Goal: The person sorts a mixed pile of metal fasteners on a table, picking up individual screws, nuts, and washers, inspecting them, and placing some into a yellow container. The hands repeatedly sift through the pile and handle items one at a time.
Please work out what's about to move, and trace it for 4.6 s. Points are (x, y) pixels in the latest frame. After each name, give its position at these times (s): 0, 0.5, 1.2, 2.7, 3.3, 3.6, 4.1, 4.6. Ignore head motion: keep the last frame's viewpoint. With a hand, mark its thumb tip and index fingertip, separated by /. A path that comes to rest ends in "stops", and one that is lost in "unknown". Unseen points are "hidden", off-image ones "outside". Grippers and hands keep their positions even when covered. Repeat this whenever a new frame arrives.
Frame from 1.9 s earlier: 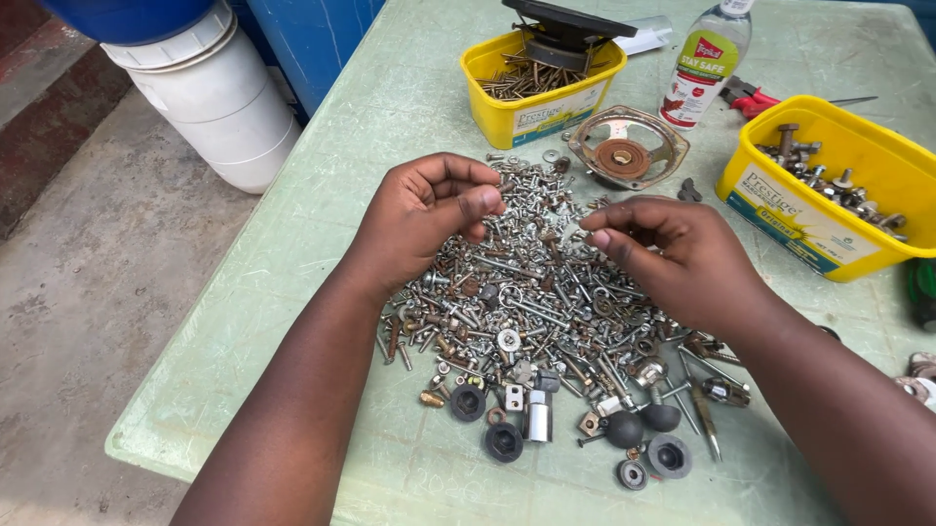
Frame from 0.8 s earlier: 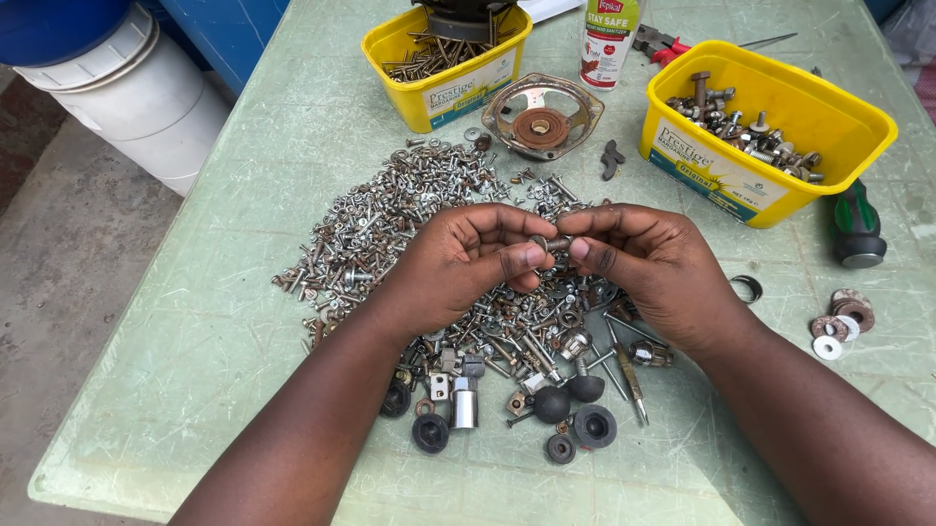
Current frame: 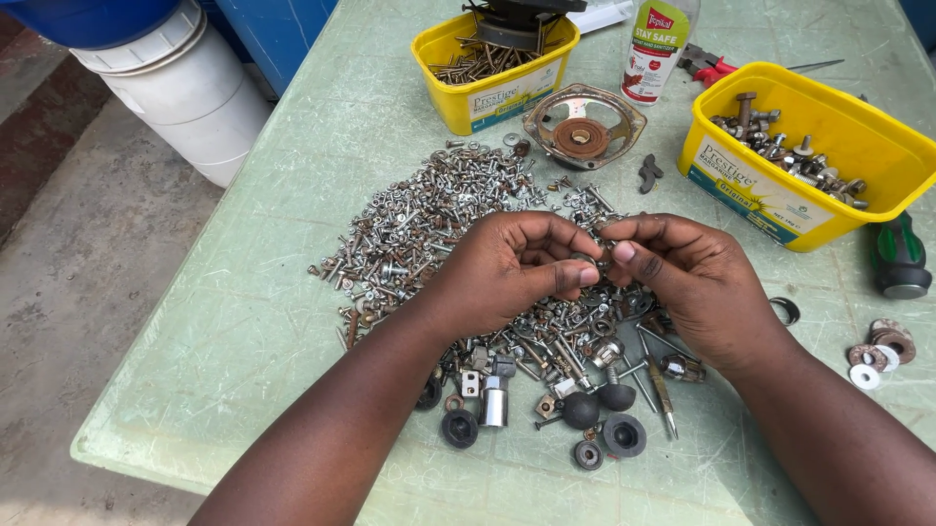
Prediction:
short bolt with wide round head: (597, 264) hidden hidden hidden (581, 254) (583, 259) (584, 268) (330, 91)
small metal nut: hidden hidden hidden (459, 179) (612, 247) (604, 247) (605, 251) hidden
left hand: (592, 275)/(598, 254) (271, 78)/(268, 72) (282, 96)/(282, 87) (380, 118)/(385, 105) (570, 255)/(589, 236) (577, 260)/(595, 242) (578, 271)/(597, 255) (326, 93)/(328, 74)
right hand: (619, 252)/(603, 231) (592, 281)/(586, 266) (408, 175)/(391, 170) (463, 181)/(457, 173) (621, 251)/(604, 232) (615, 253)/(605, 230) (620, 255)/(606, 239) (590, 279)/(580, 264)

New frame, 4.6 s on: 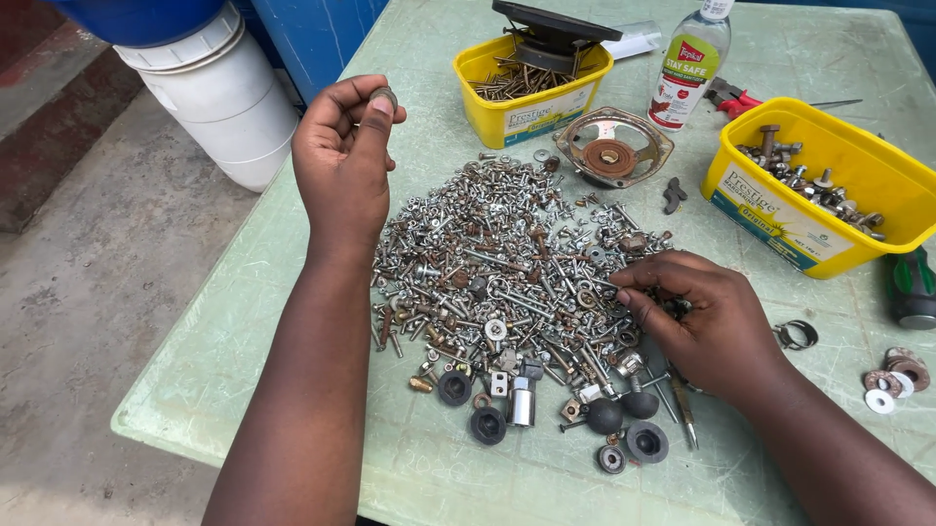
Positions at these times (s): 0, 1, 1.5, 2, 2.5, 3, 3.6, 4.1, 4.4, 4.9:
short bolt with wide round head: (385, 99) (456, 189) (482, 236) (477, 246) (478, 244) (452, 174) (460, 178) (463, 181) (465, 177) (422, 136)
left hand: (381, 101)/(383, 83) (451, 185)/(474, 180) (484, 233)/(509, 237) (488, 232)/(510, 242) (488, 231)/(506, 241) (454, 156)/(481, 152) (462, 162)/(491, 159) (466, 165)/(493, 162) (466, 161)/(495, 158) (414, 115)/(441, 106)
right hand: (622, 296)/(612, 282) (610, 300)/(606, 283) (616, 304)/(614, 288) (615, 306)/(614, 287) (612, 307)/(607, 292) (611, 309)/(609, 293) stops

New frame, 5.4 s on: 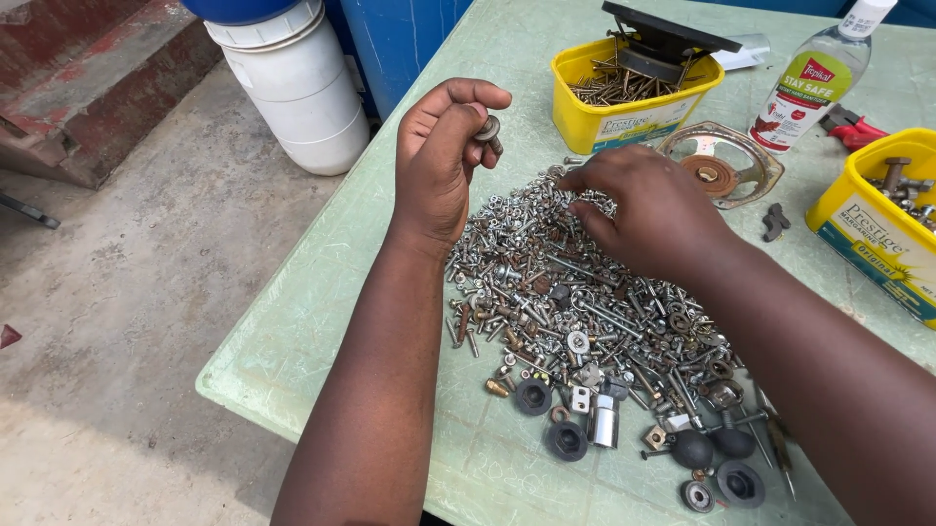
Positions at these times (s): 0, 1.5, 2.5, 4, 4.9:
short bolt with wide round head: (487, 130) (508, 140) (510, 146) (515, 141) (493, 134)
left hand: (478, 114)/(504, 104) (500, 124)/(529, 116) (500, 130)/(531, 122) (508, 123)/(538, 113) (481, 112)/(514, 104)
right hand: (570, 208)/(561, 184) (619, 308)/(591, 272) (650, 269)/(635, 241) (510, 259)/(490, 231) (597, 324)/(573, 290)

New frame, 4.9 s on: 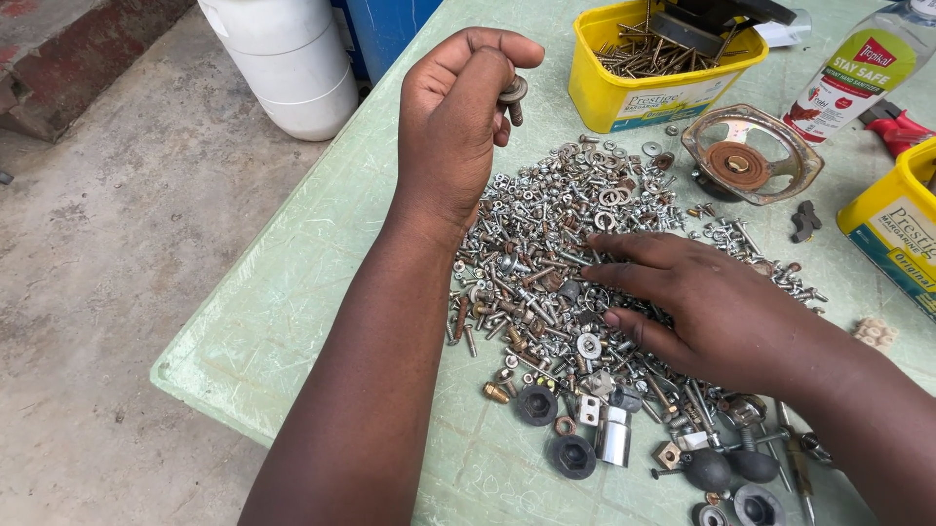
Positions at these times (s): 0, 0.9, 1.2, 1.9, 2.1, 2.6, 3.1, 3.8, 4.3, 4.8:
short bolt with wide round head: (512, 92) (542, 111) (544, 124) (587, 168) (597, 173) (630, 194) (630, 200) stops
left hand: (500, 64)/(540, 57) (535, 95)/(567, 87) (538, 104)/(568, 101) (588, 144)/(615, 152) (598, 152)/(628, 159) (633, 176)/(651, 176) (635, 183)/(652, 186) (633, 181)/(653, 185) stops
right hand: (610, 317)/(585, 278) (805, 338)/(784, 303) (809, 330)/(798, 297) (831, 332)/(807, 295) (821, 333)/(799, 296) (808, 333)/(789, 301) (824, 327)/(791, 299) (807, 325)/(804, 301) (747, 372)/(727, 317) (689, 429)/(672, 379)

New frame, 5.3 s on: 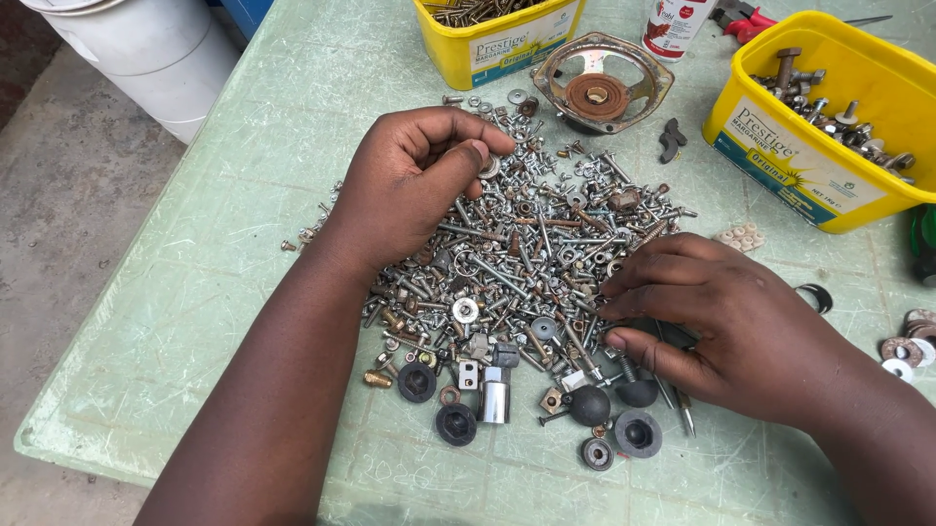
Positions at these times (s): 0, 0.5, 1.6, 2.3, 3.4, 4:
right hand: (608, 341)/(598, 317) (622, 308)/(609, 264) (617, 321)/(604, 259) (612, 329)/(596, 283) (664, 279)/(649, 238) (667, 272)/(656, 232)

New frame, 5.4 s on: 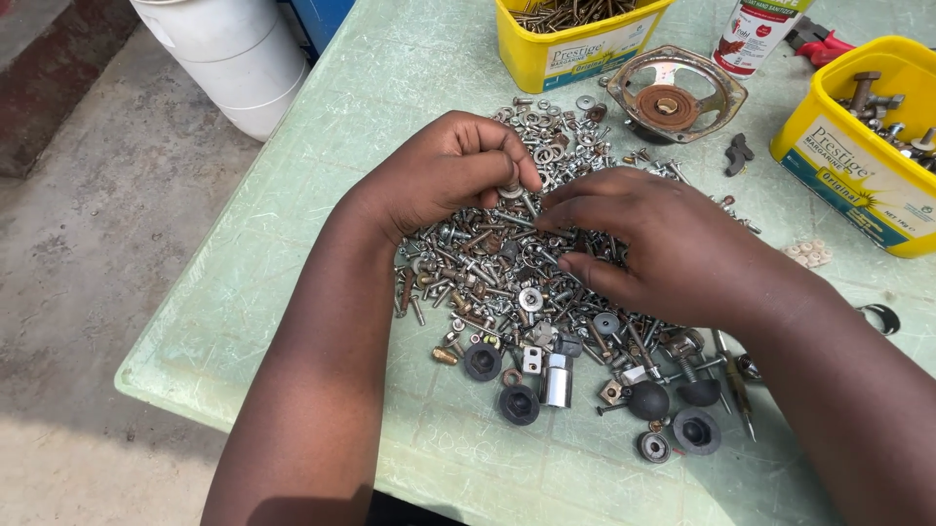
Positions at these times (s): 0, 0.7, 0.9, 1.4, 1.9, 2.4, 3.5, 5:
short bolt with wide round head: (510, 188) (489, 167) (492, 169) (493, 173) (495, 177) (497, 179) hidden hidden
left hand: (515, 170)/(540, 189) (495, 146)/(518, 162) (502, 143)/(522, 165) (501, 152)/(522, 169) (503, 153)/(524, 170) (503, 157)/(524, 172) (484, 214)/(491, 241) (429, 140)/(448, 141)
right hand: (561, 264)/(539, 230) (509, 314)/(493, 281) (514, 313)/(505, 284) (558, 298)/(547, 274) (565, 305)/(552, 278) (573, 304)/(568, 293) (530, 287)/(500, 256) (598, 212)/(563, 217)

